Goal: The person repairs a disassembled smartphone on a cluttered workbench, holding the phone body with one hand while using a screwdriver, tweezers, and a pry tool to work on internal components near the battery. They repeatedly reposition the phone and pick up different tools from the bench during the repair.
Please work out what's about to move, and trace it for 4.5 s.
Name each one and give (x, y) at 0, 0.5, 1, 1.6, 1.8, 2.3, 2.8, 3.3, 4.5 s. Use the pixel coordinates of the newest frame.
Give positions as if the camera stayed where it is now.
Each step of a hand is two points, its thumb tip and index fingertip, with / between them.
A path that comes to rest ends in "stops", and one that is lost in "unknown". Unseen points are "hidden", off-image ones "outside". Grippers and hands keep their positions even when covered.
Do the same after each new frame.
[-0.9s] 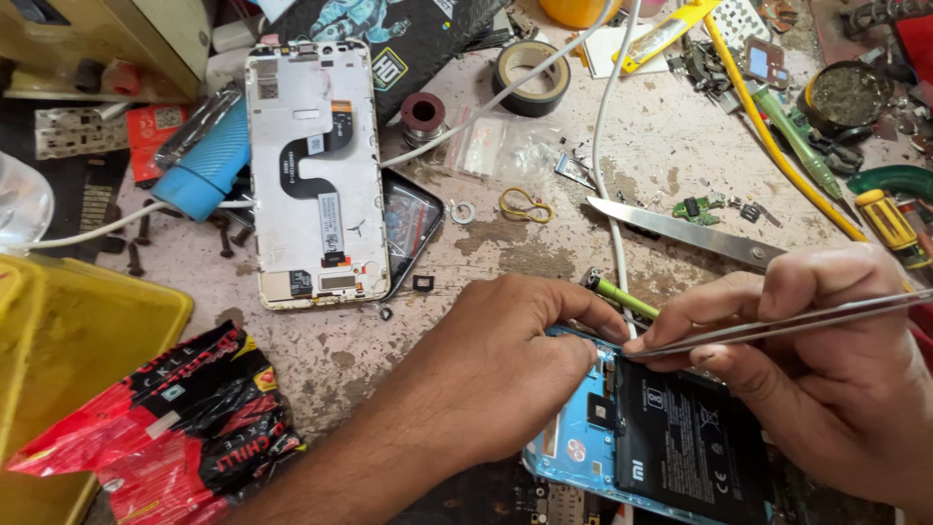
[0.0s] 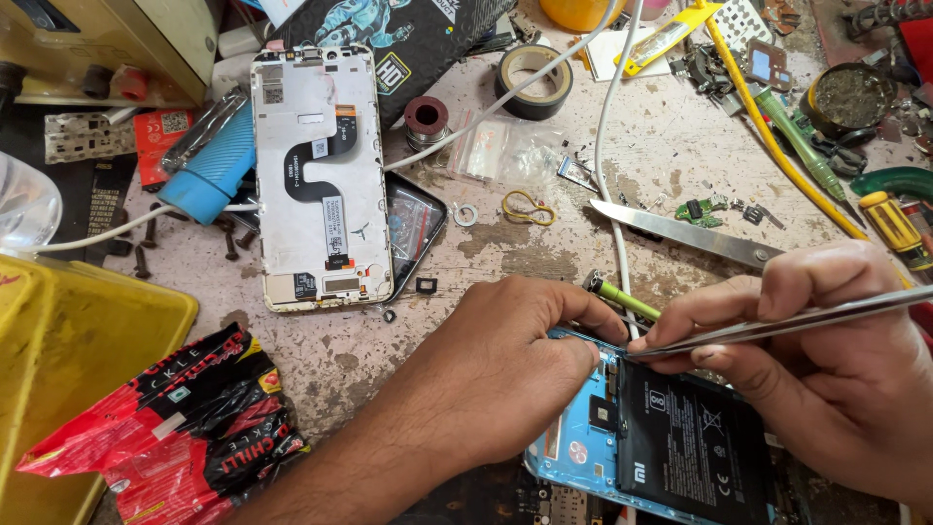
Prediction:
long metal tweezers: (780, 324) (784, 311) (839, 247) (729, 340) (724, 336) (742, 322) (727, 334) (728, 356) (820, 250)
left hand: (567, 364)/(613, 342) (582, 359)/(617, 339) (569, 349)/(571, 326) (564, 347)/(549, 313) (551, 332)/(550, 314) (543, 322)/(557, 317) (541, 323)/(557, 326) (543, 321)/(556, 334) (556, 312)/(571, 331)
right hand: (723, 346)/(761, 317) (730, 340)/(775, 293) (788, 287)/(816, 240) outside/(667, 349) (705, 506)/(705, 364) (741, 476)/(747, 382) (709, 489)/(710, 369) (652, 484)/(666, 317) (714, 321)/(738, 251)

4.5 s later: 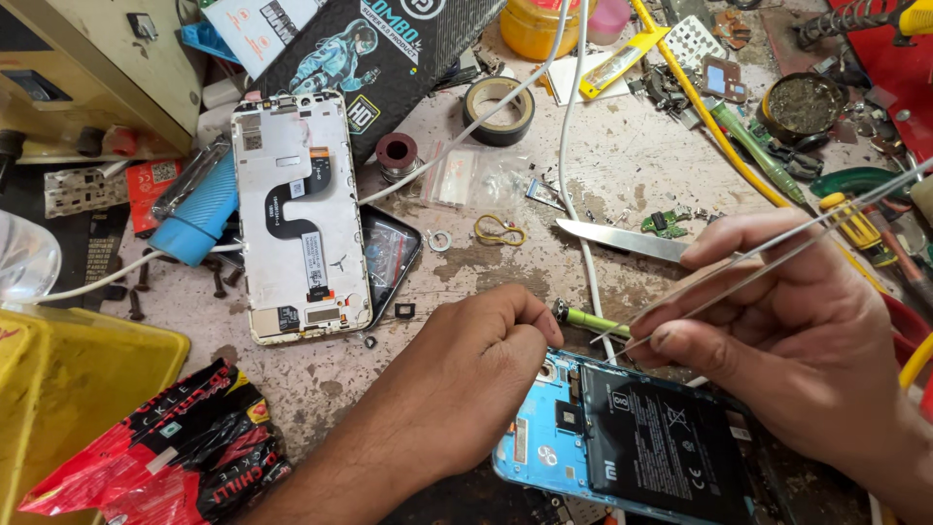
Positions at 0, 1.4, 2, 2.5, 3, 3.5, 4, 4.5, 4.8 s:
long metal tweezers: (773, 255) (736, 381) (723, 383) (727, 337) (766, 246) (772, 208) (770, 288) (771, 302) (762, 221)
lime green precision screwdriver: (601, 324) (601, 324) (601, 324) (601, 324) (601, 324) (601, 324) (611, 327) (609, 278) (601, 293)
left hand: (528, 330)/(547, 346) (528, 331)/(558, 345) (536, 334)/(551, 365) (536, 335)/(551, 363) (524, 335)/(550, 352) (524, 335)/(546, 349) (526, 338)/(547, 360) stops
right hand: (682, 329)/(699, 260) (621, 373)/(633, 350) (629, 383)/(629, 360) (624, 357)/(646, 334) (687, 297)/(725, 239) (692, 287)/(698, 233) (660, 328)/(668, 297) (677, 326)/(690, 287) (699, 290)/(699, 228)

